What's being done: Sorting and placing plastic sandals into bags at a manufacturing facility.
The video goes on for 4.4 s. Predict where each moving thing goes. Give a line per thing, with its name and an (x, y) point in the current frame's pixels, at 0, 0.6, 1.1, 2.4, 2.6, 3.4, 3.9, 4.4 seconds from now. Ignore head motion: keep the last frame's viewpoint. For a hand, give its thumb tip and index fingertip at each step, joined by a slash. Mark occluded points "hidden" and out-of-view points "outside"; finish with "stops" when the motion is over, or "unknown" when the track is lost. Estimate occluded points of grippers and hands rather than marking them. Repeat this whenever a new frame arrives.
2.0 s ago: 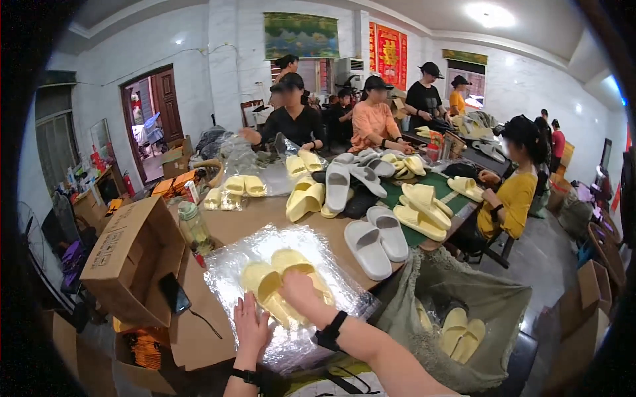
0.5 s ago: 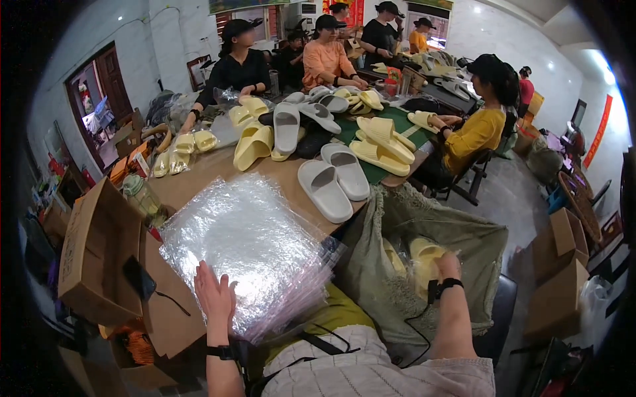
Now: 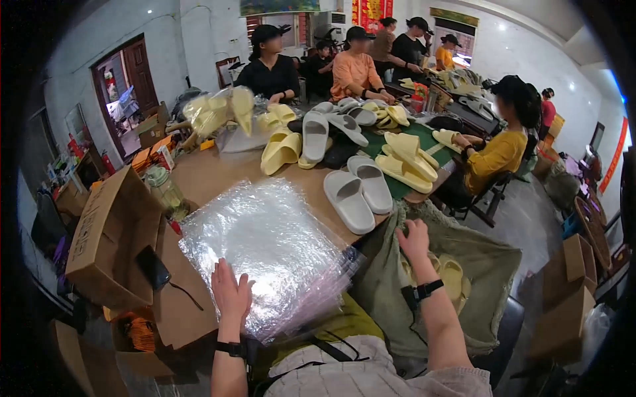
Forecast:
pair of light gray sandals: (359, 195) (354, 214) (356, 215) (278, 253) (279, 253) stops
right hand: (397, 231)/(407, 222) (354, 229)/(368, 217) (360, 212)/(365, 209) (290, 250)/(291, 236) (291, 251)/(293, 239) (285, 251)/(288, 238) stops

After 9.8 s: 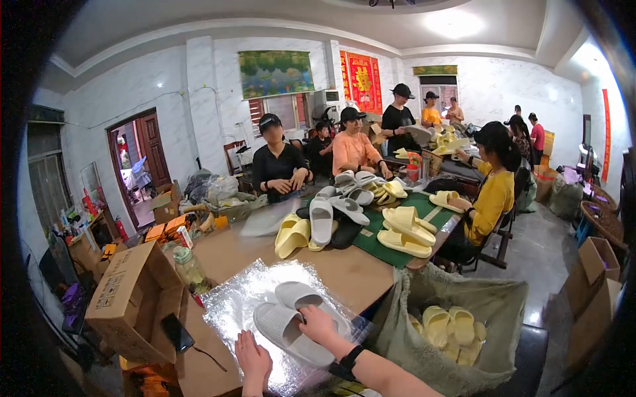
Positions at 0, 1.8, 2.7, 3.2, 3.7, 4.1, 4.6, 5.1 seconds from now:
pair of light gray sandals: (300, 322) (303, 320) (357, 315) (364, 322) (365, 323) (335, 349) (335, 360) (336, 352)
left hand: (259, 347)/(248, 332) (264, 345)/(255, 332) (266, 347)/(254, 333) (296, 368)/(287, 350) (266, 343)/(272, 337) (269, 341)/(271, 332) (282, 346)/(281, 333) (269, 340)/(269, 328)
right hand: (301, 323)/(302, 312) (305, 321)/(307, 309) (367, 321)/(367, 309) (379, 332)/(381, 314) (380, 336)/(384, 315) (354, 359)/(349, 345) (343, 366)/(340, 355) (345, 362)/(343, 353)

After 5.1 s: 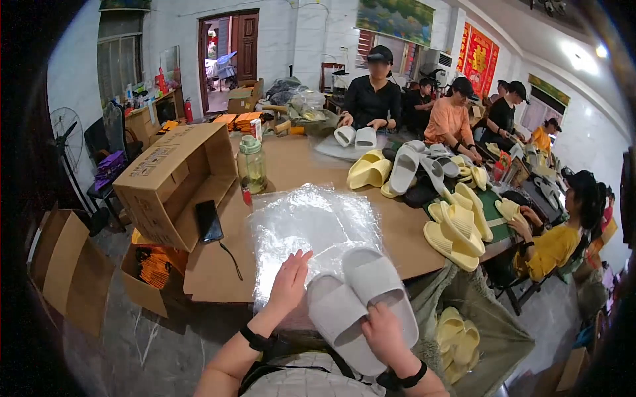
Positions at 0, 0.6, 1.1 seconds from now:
pair of light gray sandals: (362, 308) (354, 326) (369, 309)
left hand: (304, 267)/(310, 254) (301, 263)/(306, 250) (330, 293)/(336, 280)
right hand: (364, 322)/(367, 312) (366, 338)/(368, 326) (359, 316)/(364, 302)

